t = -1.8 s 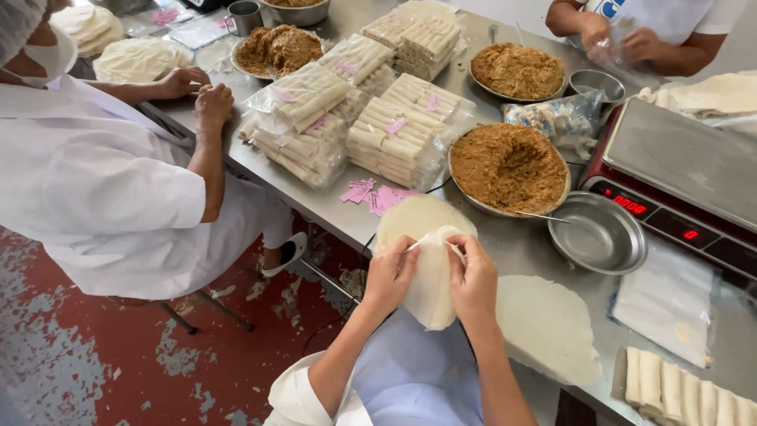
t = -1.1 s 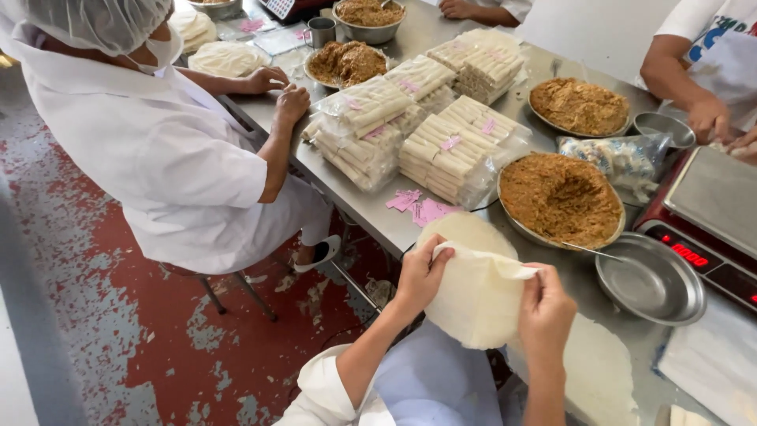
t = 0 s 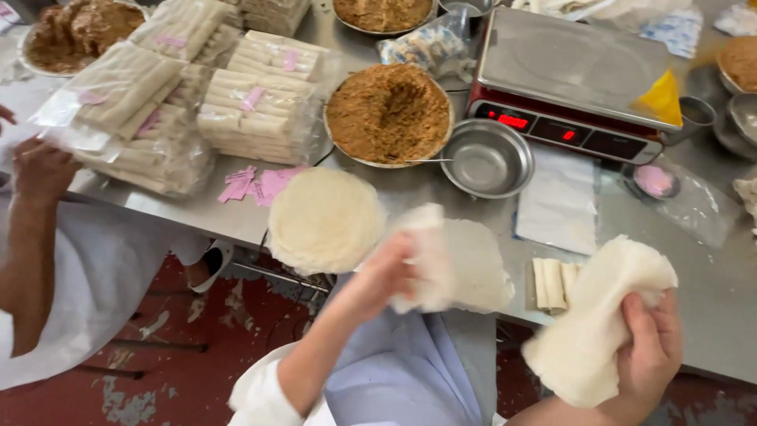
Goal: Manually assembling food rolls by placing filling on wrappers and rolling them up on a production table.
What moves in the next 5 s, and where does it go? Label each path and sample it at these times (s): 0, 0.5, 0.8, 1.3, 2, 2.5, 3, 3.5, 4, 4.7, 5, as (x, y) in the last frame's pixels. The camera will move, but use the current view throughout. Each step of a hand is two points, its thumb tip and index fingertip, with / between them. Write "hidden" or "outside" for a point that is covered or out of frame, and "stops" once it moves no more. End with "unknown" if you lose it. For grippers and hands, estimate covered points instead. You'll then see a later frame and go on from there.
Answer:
thin round spring roll wrapper: (597, 319) (478, 301) (447, 264) (451, 268) (447, 252) (444, 253) (442, 252) (447, 249) (439, 254) stops
left hand: (408, 244)/(415, 248) (422, 290)/(437, 261) (389, 251)/(413, 246) (415, 298)/(419, 247) (413, 283)/(399, 241) (405, 280)/(393, 242) (415, 270)/(397, 224) (412, 271)/(420, 232) (421, 262)/(414, 224) (413, 255)/(421, 227) (439, 262)/(426, 218)
right hand: (633, 296)/(642, 264) (518, 285)/(516, 246) (494, 271)/(503, 237) (475, 269)/(486, 246) (418, 286)/(423, 281) (436, 274)/(433, 276) (441, 264)/(432, 266) (417, 264)/(429, 255) (444, 251)/(433, 251) (434, 242)/(433, 239) (437, 244)/(438, 245)

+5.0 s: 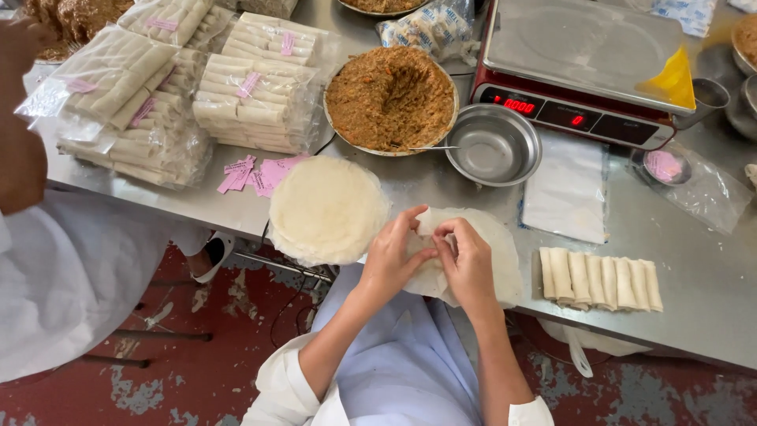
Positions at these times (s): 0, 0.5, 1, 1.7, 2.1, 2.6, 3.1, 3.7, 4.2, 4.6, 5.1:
thin round spring roll wrapper: (433, 248) (435, 249) (439, 254) (451, 259) (504, 258) (570, 302) (576, 325) (523, 307) (476, 212) (473, 294) (486, 287)
thin round spring roll wrapper: hidden hidden hidden (415, 256) (411, 251) (407, 259) (462, 255) (340, 208) (320, 211) stops
small pile of thin wrappers: (502, 258) (502, 258) (502, 258) (502, 258) (502, 258) (502, 258) (468, 262) (342, 212) (320, 214) stops
left hand: (436, 253)/(423, 209) (417, 241)/(420, 212) (413, 241)/(422, 226) (404, 229)/(407, 224) (371, 215)/(378, 222) (424, 233)/(427, 237) (459, 234)/(440, 217) (327, 185)/(306, 155) (442, 222)/(442, 201) (460, 274)/(463, 272) (481, 291)/(487, 275)
right hand: (434, 235)/(435, 236) (460, 235)/(452, 229) (458, 239)/(455, 247) (472, 237)/(478, 248) (541, 249)/(539, 249) (604, 280)/(601, 261) (600, 309)/(608, 289) (524, 297)/(521, 278) (490, 231)/(489, 232) (509, 287)/(509, 268) (510, 274)/(517, 247)

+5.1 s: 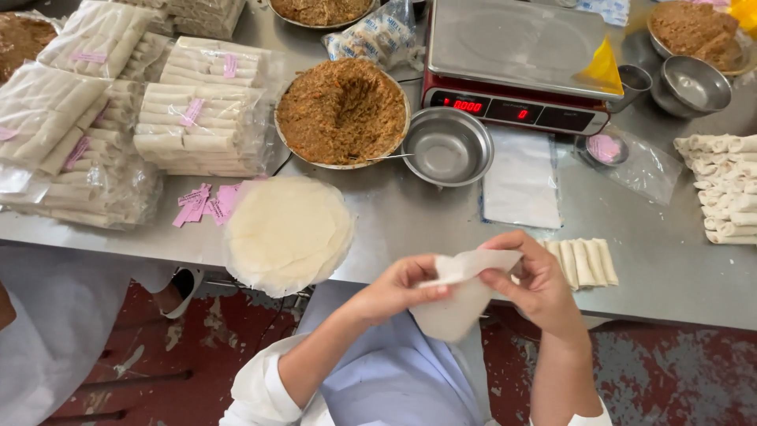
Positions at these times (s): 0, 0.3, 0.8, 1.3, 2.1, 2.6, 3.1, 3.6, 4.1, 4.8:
thin round spring roll wrapper: (459, 290) (458, 222) (423, 242) (425, 248) (403, 252) (420, 249) stops
metal fork: (389, 157) (389, 157) (389, 157) (389, 157) (389, 157) (379, 155) (382, 77) (376, 109) (447, 204) (451, 262)
dollop of brown filling: hidden hidden hidden hidden hidden hidden hidden (344, 118) (410, 207) (417, 262)
left hand: (455, 294)/(459, 277) (429, 224)/(426, 213) (389, 266)/(392, 271) (394, 257)/(392, 237) (386, 239)/(387, 223) (389, 236)/(389, 225) (385, 237)/(385, 231) (386, 236)/(385, 229) (401, 289)/(393, 269) (397, 287)/(401, 288)
right hand: (480, 274)/(483, 247) (484, 220)/(487, 217) (449, 282)/(440, 275) (428, 181)/(437, 160) (405, 240)/(412, 208) (390, 162)/(389, 158) (389, 74)/(391, 82) (400, 104)/(391, 107) (478, 212)/(464, 199) (491, 275)/(478, 262)

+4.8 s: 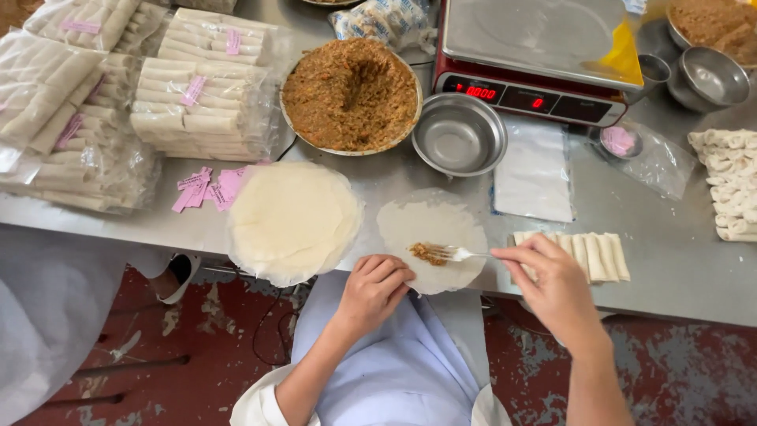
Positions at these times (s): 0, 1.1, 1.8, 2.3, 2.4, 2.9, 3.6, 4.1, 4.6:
thin round spring roll wrapper: (432, 240) (432, 240) (426, 221) (431, 231) (430, 229) (430, 234) (436, 225) stops
metal fork: (464, 253) (482, 244) (397, 143) stops
left hand: (407, 277)/(411, 279) (413, 275)/(408, 275) (429, 252)/(423, 235) (423, 262)/(422, 254) (427, 249)/(422, 242) (404, 260)/(408, 242) (421, 248)/(422, 246) (426, 248)/(423, 240) (426, 229)/(419, 229)
right hand: (506, 267)/(492, 253) (524, 261)/(511, 255) (431, 229)/(425, 220) (436, 261)/(439, 255) (436, 250)/(437, 244) (450, 262)/(452, 239) (441, 247)/(455, 226) (435, 249)/(432, 243) (430, 240)/(434, 230)

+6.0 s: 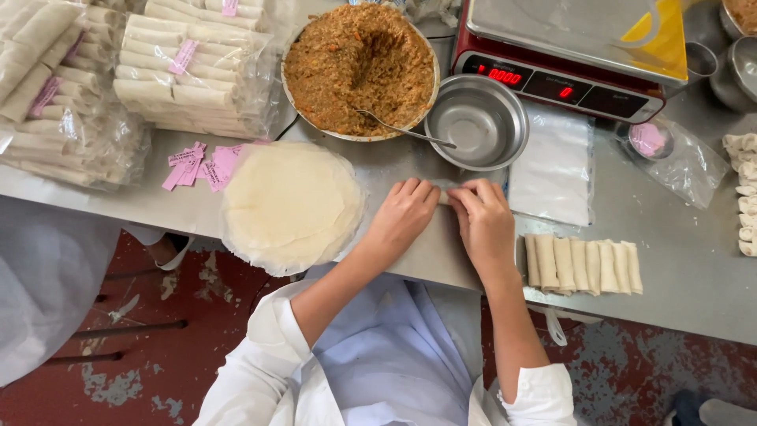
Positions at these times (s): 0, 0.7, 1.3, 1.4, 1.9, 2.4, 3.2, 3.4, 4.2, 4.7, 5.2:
thin round spring roll wrapper: (444, 196) (434, 218) (569, 293) (620, 273) (599, 267) stops
thin round spring roll wrapper: (291, 206) (291, 206) (291, 206) (291, 206) (291, 206) (286, 212) (407, 228) (435, 210) (435, 242) (439, 242) (431, 241)
left hand: (429, 200)/(432, 198) (431, 224)/(429, 211) (435, 326)/(444, 306) (434, 325)/(444, 309) (437, 330)/(444, 317) (325, 269)/(325, 244) (381, 206)/(375, 198) (404, 226)/(406, 230) (429, 241)/(434, 223) (434, 237)/(426, 196) (405, 228)/(407, 210)
right hand: (450, 197)/(453, 197) (441, 225)/(441, 213) (562, 299)/(570, 286) (631, 286)/(650, 281) (585, 299)/(603, 284) (321, 244)/(320, 229) (418, 213)/(429, 197) (474, 233)/(457, 232) (459, 202)/(474, 202) (463, 162)/(462, 151) (402, 225)/(399, 194)

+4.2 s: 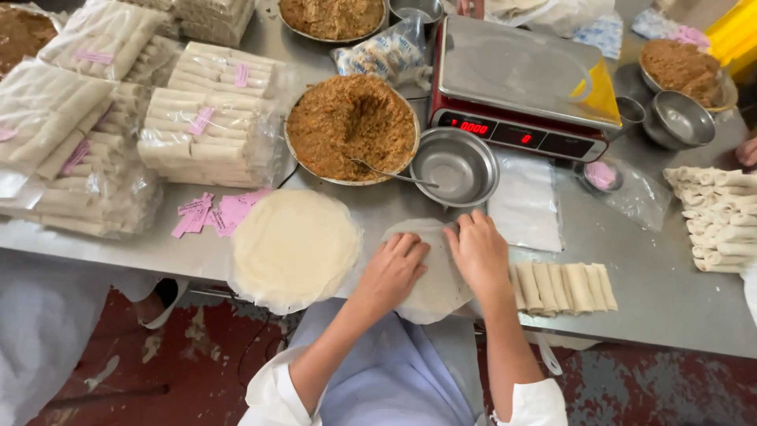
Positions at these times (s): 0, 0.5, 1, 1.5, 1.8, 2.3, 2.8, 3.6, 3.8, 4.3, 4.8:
thin round spring roll wrapper: (428, 270) (432, 267) (424, 267) (413, 269) (416, 267) (416, 269) (419, 270) (430, 263) stops
metal fork: (395, 176) (395, 176) (395, 176) (395, 176) (395, 176) (395, 176) (395, 176) (371, 165) (390, 100) (387, 125) (420, 155)
left hand: (423, 268)/(427, 251) (427, 263)/(417, 227) (400, 257)/(401, 241) (399, 254)/(396, 242) (399, 256)/(397, 244) (397, 254)/(395, 248) (399, 253)/(397, 247) (401, 254)/(398, 243) (403, 254)/(399, 246) (403, 252)/(399, 244) (402, 261)/(398, 243)
right hand: (447, 231)/(461, 231) (448, 194)/(446, 185) (398, 254)/(393, 227) (419, 254)/(418, 225) (419, 254)/(418, 229) (423, 249)/(424, 242) (430, 247)/(430, 246) (400, 174)/(395, 179) (436, 120)/(423, 118) (402, 125)/(396, 134) (448, 164)/(445, 161)

